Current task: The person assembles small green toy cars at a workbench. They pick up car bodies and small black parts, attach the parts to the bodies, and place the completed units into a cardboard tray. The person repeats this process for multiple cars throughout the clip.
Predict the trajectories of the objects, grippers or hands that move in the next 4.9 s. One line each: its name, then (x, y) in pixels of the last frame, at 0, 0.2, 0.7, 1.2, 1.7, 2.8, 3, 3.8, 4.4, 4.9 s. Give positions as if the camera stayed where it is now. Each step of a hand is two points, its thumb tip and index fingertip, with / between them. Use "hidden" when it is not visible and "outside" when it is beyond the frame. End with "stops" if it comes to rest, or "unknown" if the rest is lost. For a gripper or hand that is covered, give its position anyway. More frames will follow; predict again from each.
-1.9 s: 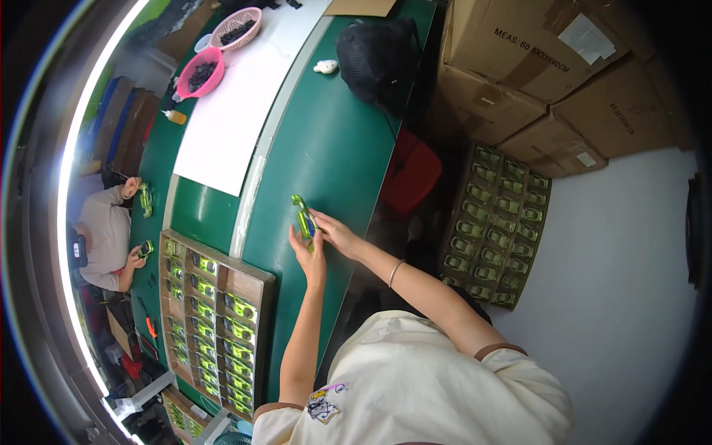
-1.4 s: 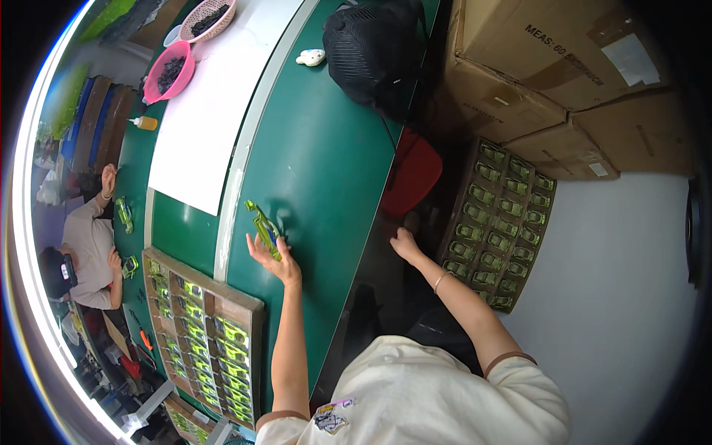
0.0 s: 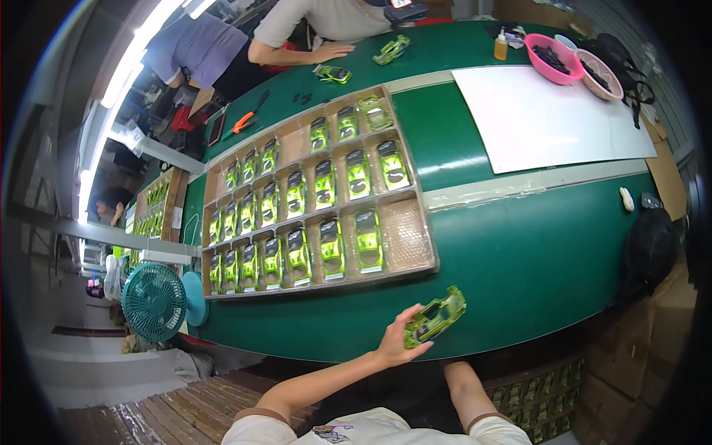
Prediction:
green toy car body: (435, 318) (403, 316) (413, 324) (414, 321) (401, 317) (480, 218) (484, 221) (488, 223) (479, 215) (477, 214)
left hand: (431, 342)/(417, 303) (403, 339)/(384, 305) (407, 348)/(393, 312) (407, 344)/(399, 307) (395, 343)/(380, 302) (297, 106)/(300, 99) (295, 106)/(298, 99) (303, 99)/(307, 90) (372, 327)/(381, 321) (405, 329)/(411, 327)
right hand: (436, 315)/(442, 303) (398, 326)/(402, 314) (372, 349)/(372, 338) (432, 387)/(427, 373) (392, 341)/(401, 299) (505, 207)/(470, 201) (509, 210)/(472, 204) (512, 211)/(475, 206) (499, 201)/(468, 195) (496, 201)/(467, 194)

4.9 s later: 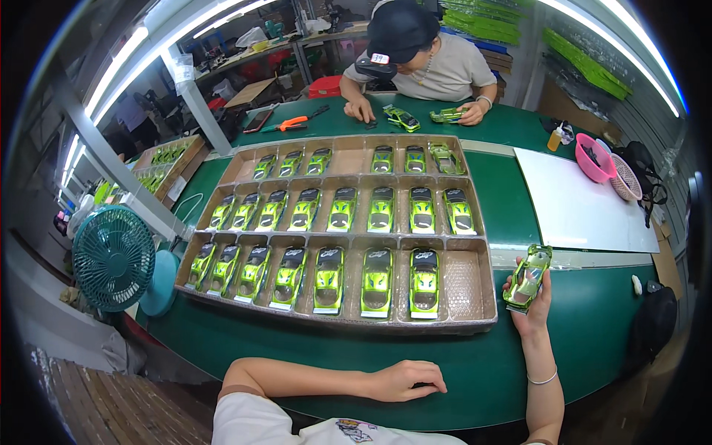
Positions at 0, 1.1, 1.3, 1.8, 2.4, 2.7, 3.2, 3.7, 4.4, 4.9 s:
green toy car body: (527, 278) (560, 304) (571, 317) (581, 323) (580, 327) (576, 319) (556, 276) (553, 262) (546, 280) (549, 276)
bunch of small black plastic parts: (320, 110) (320, 110) hidden hidden hidden hidden (460, 215) (475, 286) (482, 365) (482, 365)
left hand: (434, 391)/(442, 390) (338, 128)/(323, 112) (339, 119)/(326, 104) (336, 111)/(324, 101) (330, 117)/(320, 119) (315, 107)/(311, 116) (481, 221)/(460, 232) (507, 357)/(507, 343) (460, 365)/(475, 337) (457, 366)/(471, 340)
right hand: (549, 267)/(521, 258) (578, 297)/(556, 284) (584, 310)/(564, 299) (591, 318)/(571, 306) (590, 322)/(574, 310) (588, 313)/(573, 295) (574, 268)/(550, 256) (569, 259)/(558, 251) (570, 274)/(549, 258) (575, 268)/(554, 256)

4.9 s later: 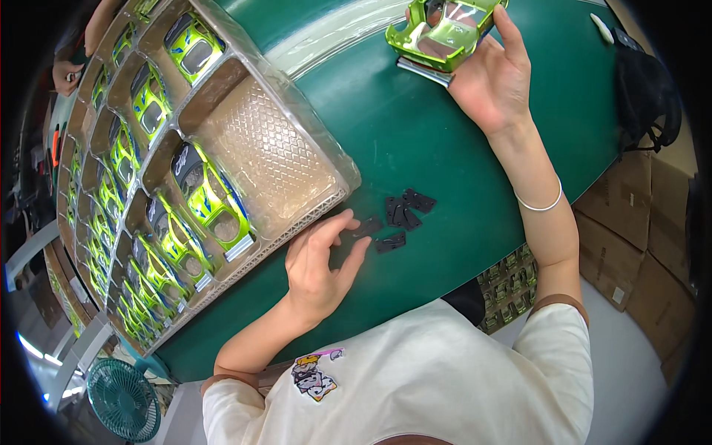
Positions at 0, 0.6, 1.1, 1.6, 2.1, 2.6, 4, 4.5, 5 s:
green toy car body: (445, 28) (471, 101) (448, 222) (412, 230) (367, 240) (389, 238) (433, 246) (368, 165) (279, 121)
small black plastic part: (366, 227) (384, 256) (449, 266) (429, 264) (391, 278) hidden hidden hidden hidden
left hand: (362, 239)/(348, 211) (368, 257)/(366, 250) (413, 266)/(424, 270) (388, 261)/(405, 259) (361, 268)/(377, 283) (313, 318)/(300, 208) (373, 283)/(356, 248) (381, 291)/(309, 168) (226, 190)/(162, 162)
right hand: (500, 3)/outside (463, 179)/(471, 20) (423, 278)/(469, 250) (398, 285)/(411, 268) (360, 316)/(328, 251) (494, 187)/(337, 35) (359, 262)/(400, 239) (322, 142)/(316, 113) (279, 93)/(266, 61)

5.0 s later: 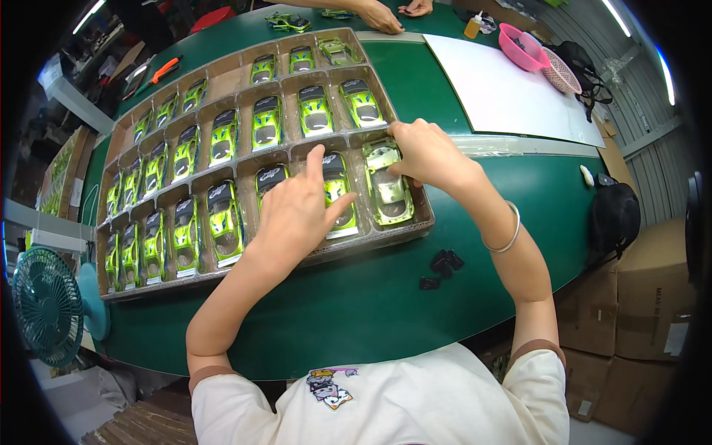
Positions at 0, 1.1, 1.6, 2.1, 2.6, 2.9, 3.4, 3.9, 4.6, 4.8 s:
small black plastic part: (454, 259) (454, 262) (476, 221) (454, 82) (454, 84) (450, 84) (451, 86) (453, 88) (451, 124) (455, 233)
left hand: (346, 197)/(317, 151) (425, 281)/(454, 248) (430, 270)/(455, 236) (425, 77)/(434, 73) (439, 80)/(444, 75) (436, 83)/(441, 77) (436, 85)/(441, 80) (439, 86)/(451, 83) (366, 93)/(376, 85) (344, 162)/(359, 148)
right hand: (398, 165)/(398, 144) (456, 272)/(467, 265) (478, 230)/(488, 222) (454, 90)/(460, 87) (455, 89)/(459, 86) (451, 89)/(456, 86) (450, 91)/(455, 89) (449, 92)/(454, 90) (459, 135)/(463, 127) (464, 234)/(468, 224)

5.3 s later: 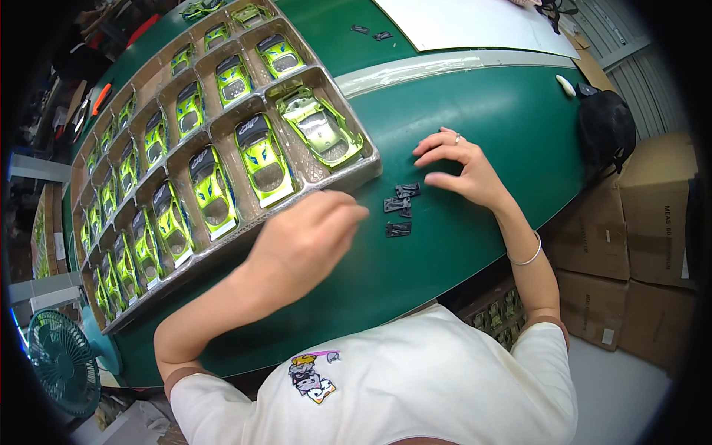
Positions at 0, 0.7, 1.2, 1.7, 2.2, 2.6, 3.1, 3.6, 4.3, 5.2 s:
green toy car body: (265, 159) (265, 159) (265, 159) (265, 159) (275, 159) (245, 117) (255, 103) (259, 105) (269, 111) (241, 217)
small black plastic part: (394, 205) (382, 209) (380, 205) hidden hidden hidden (225, 114) (244, 102) (232, 134) (294, 244)
left hand: (346, 226)/(357, 206) (368, 216)/(369, 195) (376, 219)/(373, 200) (365, 233)/(361, 224) (380, 223)/(372, 220) (367, 236)/(357, 234) (233, 124)/(240, 124) (248, 111)/(249, 112) (231, 150)/(229, 132) (291, 249)/(293, 219)
right hand: (431, 179)/(425, 166) (424, 179)/(426, 171) (425, 178)/(429, 160) (300, 132)/(291, 123) (285, 139)/(260, 157) (300, 98)/(246, 104) (294, 118)/(286, 53) (302, 105)/(293, 58) (291, 173)/(264, 60) (307, 254)/(248, 162)

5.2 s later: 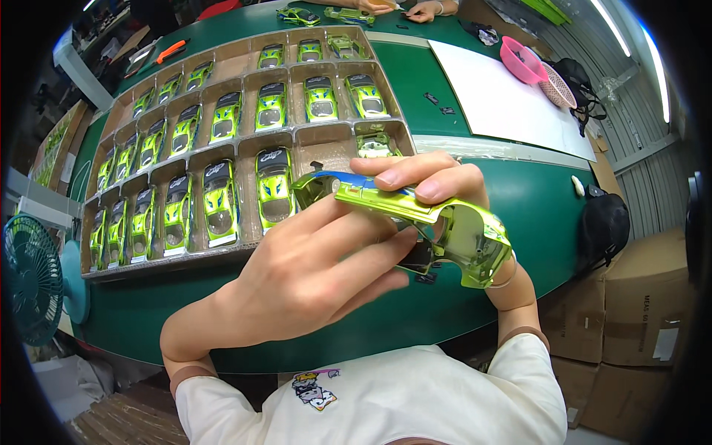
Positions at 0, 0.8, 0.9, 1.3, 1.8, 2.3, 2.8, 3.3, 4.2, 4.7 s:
green toy car body: (406, 220) (413, 234) (411, 241) (405, 231) (410, 219) (430, 243) (444, 238) (460, 253) (525, 164) (524, 157)
small black plastic part: (419, 254) (422, 262) (421, 271) (418, 259) (418, 247) hidden hidden hidden hidden hidden
left hand: (382, 262)/(409, 237) (372, 272)/(408, 251) (375, 276)/(408, 259) (375, 267)/(404, 255) (381, 258)/(400, 245) (396, 237)/(398, 174) (404, 271)/(410, 193) (408, 287)/(416, 218) (421, 94)/(428, 87) (442, 96)/(441, 87)
right hand: (415, 265)/(413, 184) (402, 263)/(413, 211) (401, 275)/(410, 219) (396, 275)/(400, 199) (390, 275)/(400, 161) (414, 254)/(406, 230) (409, 231)/(430, 205) (404, 250)/(436, 230) (544, 164)/(529, 145) (527, 169)/(534, 142)

